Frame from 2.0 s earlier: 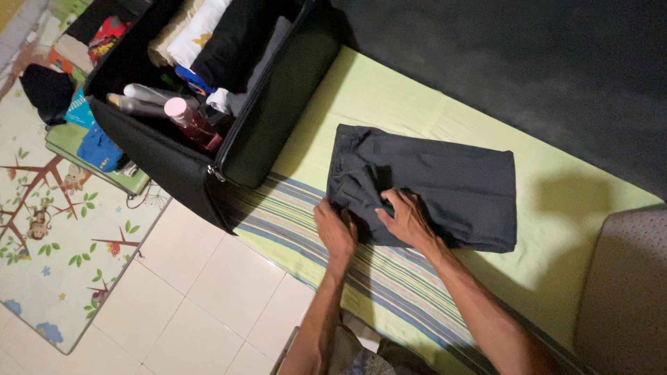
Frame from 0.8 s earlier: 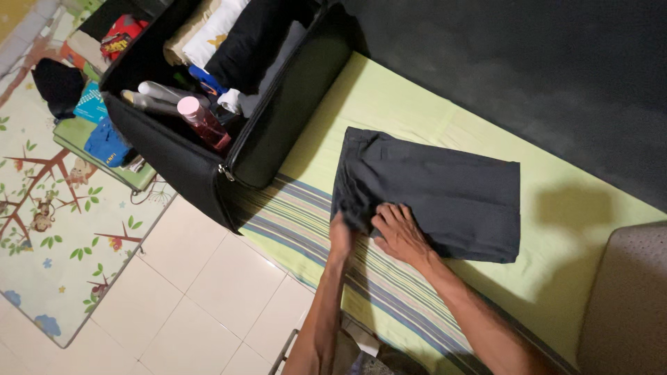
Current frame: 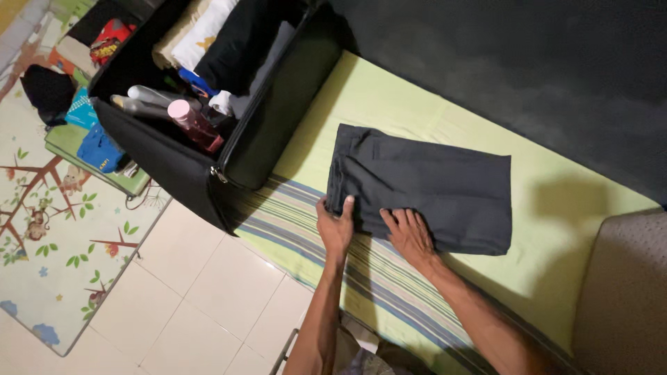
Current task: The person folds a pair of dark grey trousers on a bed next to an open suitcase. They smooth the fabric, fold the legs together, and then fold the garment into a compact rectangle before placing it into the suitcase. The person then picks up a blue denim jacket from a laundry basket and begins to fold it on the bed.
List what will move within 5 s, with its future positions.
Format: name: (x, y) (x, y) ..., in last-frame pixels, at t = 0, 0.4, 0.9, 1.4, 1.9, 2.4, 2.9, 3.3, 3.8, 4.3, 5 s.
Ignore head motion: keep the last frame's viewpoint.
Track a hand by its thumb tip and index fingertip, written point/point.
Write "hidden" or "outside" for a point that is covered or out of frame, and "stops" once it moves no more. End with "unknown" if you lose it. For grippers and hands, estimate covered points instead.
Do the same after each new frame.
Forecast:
left hand: (344, 204)/(329, 200) (343, 199)/(322, 187) (336, 180)/(332, 170) (398, 240)/(399, 217) (383, 232)/(387, 209) (358, 218)/(364, 199) (342, 200)/(352, 178) (344, 213)/(347, 190) (336, 217)/(343, 203) (332, 232)/(348, 208) (379, 229)/(390, 216)
right hand: (392, 235)/(385, 211) (429, 194)/(428, 187) (466, 172)/(469, 166) (425, 244)/(438, 219) (436, 232)/(441, 216) (455, 229)/(456, 216) (462, 219)/(465, 210) (402, 250)/(407, 234) (416, 245)/(415, 233) (446, 254)/(449, 238) (468, 241)/(468, 234)

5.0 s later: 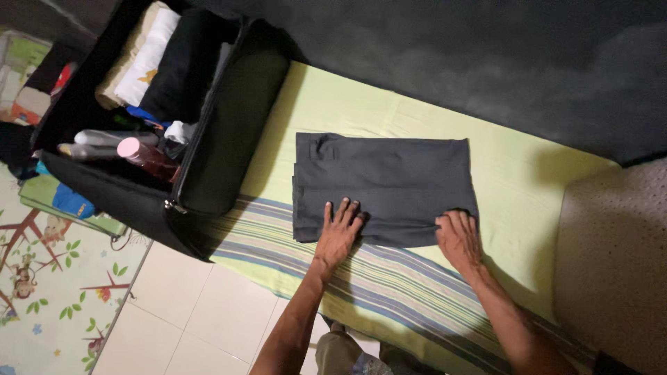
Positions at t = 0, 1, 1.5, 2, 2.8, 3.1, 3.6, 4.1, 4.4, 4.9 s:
dark grey trousers: (384, 190) (384, 192) (388, 191) (391, 186) (389, 183) (389, 182) (396, 179) (390, 176) (392, 175) (387, 177)
left hand: (353, 228)/(362, 213) (348, 190)/(331, 166) (344, 181)/(322, 162) (340, 178)/(322, 158) (325, 170)/(298, 162) (316, 169)/(311, 172) (314, 172)/(314, 158) (308, 154)/(309, 146) (318, 161)/(306, 165) (313, 172)/(306, 175)
right hand: (439, 225)/(438, 218) (412, 186)/(419, 165) (449, 173)/(468, 153) (352, 188)/(351, 165) (371, 162)/(381, 141) (372, 163)/(382, 142) (334, 155)/(336, 138) (328, 142)/(328, 138) (325, 144)/(326, 139) (340, 164)/(344, 146)

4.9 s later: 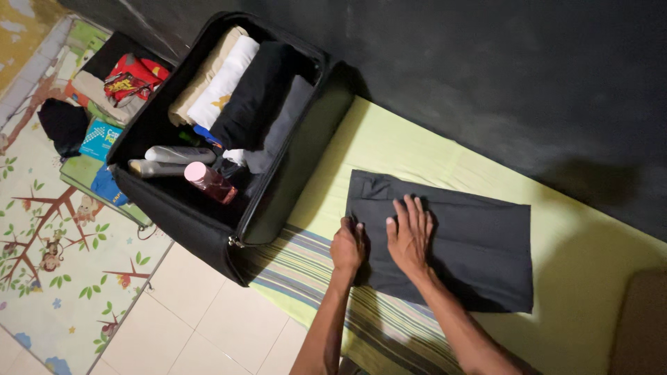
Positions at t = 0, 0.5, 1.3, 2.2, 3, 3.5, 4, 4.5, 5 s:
left hand: (360, 221)/(351, 221) (384, 237)/(373, 213) (409, 235)/(405, 210) (434, 221)/(433, 197) (433, 222)/(429, 196) (415, 262)/(407, 236) (402, 262)/(392, 235) (420, 278)/(413, 251) (378, 268)/(361, 244)
right hand: (391, 220)/(397, 201) (414, 243)/(428, 223) (426, 237)/(438, 215) (436, 216)/(446, 195) (454, 234)/(469, 213) (461, 268)/(473, 247) (487, 267)/(506, 249) (443, 282)/(452, 258) (474, 282)/(492, 261)

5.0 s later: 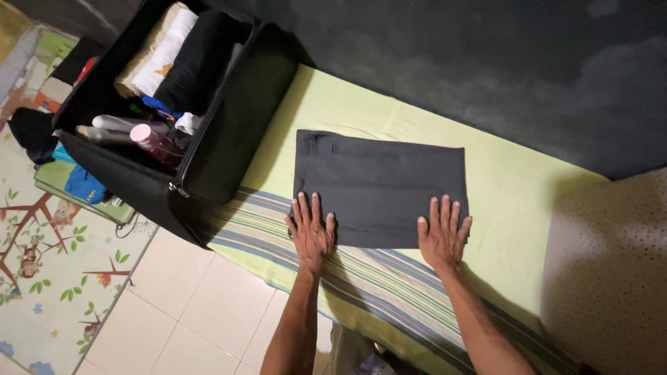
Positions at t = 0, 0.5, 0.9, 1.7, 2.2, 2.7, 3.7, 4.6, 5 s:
dark grey trousers: (380, 192) (381, 192) (380, 192) (386, 189) (396, 189) (396, 189) (394, 193) (409, 193) (410, 196)
left hand: (330, 214)/(313, 194) (318, 208)/(294, 195) (320, 209)/(282, 203) (314, 202)/(300, 200) (352, 223)/(341, 206) (347, 181)/(342, 157) (350, 179)/(322, 177) (385, 192)/(367, 171) (392, 193)/(382, 170)
right hand: (421, 220)/(436, 200) (433, 213)/(453, 197) (448, 201)/(465, 197) (412, 203)/(420, 189) (341, 190)/(351, 183) (347, 197)/(348, 188) (337, 235)/(344, 219) (370, 233)/(373, 235) (377, 233)/(384, 230)

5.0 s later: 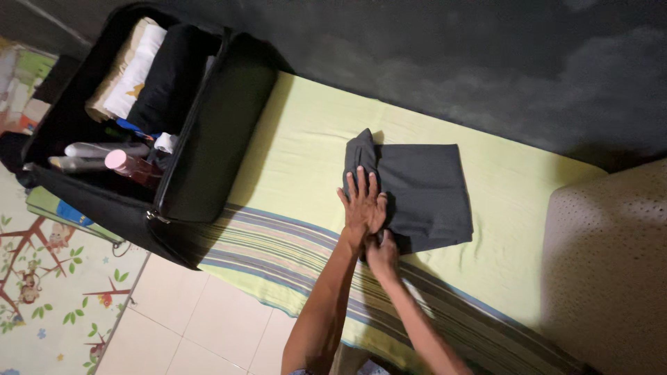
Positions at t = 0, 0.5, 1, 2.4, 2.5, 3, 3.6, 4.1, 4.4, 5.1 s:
dark grey trousers: (402, 197) (406, 199) (410, 195) (427, 193) (425, 194) (432, 190) (438, 189) (446, 193) (453, 188) (463, 184)
left hand: (383, 196)/(371, 173) (364, 193)/(365, 174) (383, 211)/(358, 201) (404, 202)/(388, 179) (406, 205)/(378, 187) (419, 191)/(388, 173) (425, 174)/(403, 160) (443, 171)/(440, 150) (451, 174)/(447, 149) (475, 179)/(439, 159)
right hand: (371, 237)/(379, 233) (367, 242)/(383, 223) (384, 239)/(390, 226) (404, 237)/(425, 217) (404, 239)/(423, 218) (409, 238)/(427, 213) (412, 231)/(436, 216) (442, 226)/(456, 218) (443, 228)/(468, 209) (468, 220)/(480, 206)

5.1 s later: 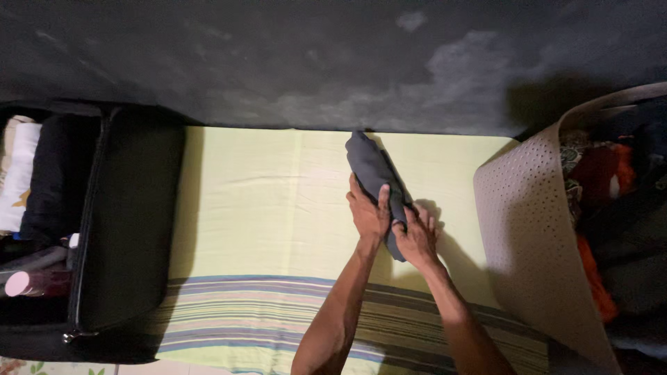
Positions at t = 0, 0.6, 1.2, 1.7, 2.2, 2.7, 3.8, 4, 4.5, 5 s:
dark grey trousers: (381, 193) (394, 194) (338, 214) (231, 230) (90, 234) (15, 203) (126, 182) (131, 181) (80, 190) (39, 206)
left hand: (386, 188)/(352, 176) (407, 211)/(381, 194) (356, 244)/(323, 206) (254, 259)/(224, 218) (117, 267)/(78, 238) (45, 252)/outside (138, 216)/(98, 194) (143, 211)/(102, 191) (112, 212)/(89, 192) (84, 211)/(72, 194)
right hand: (397, 224)/(405, 206) (414, 211)/(417, 200) (356, 200)/(348, 202) (248, 190)/(251, 187) (129, 189)/(141, 178) (80, 161)/(121, 147) (173, 162)/(199, 147) (177, 163)/(201, 149) (119, 169)/(124, 156) (167, 197)/(168, 183)

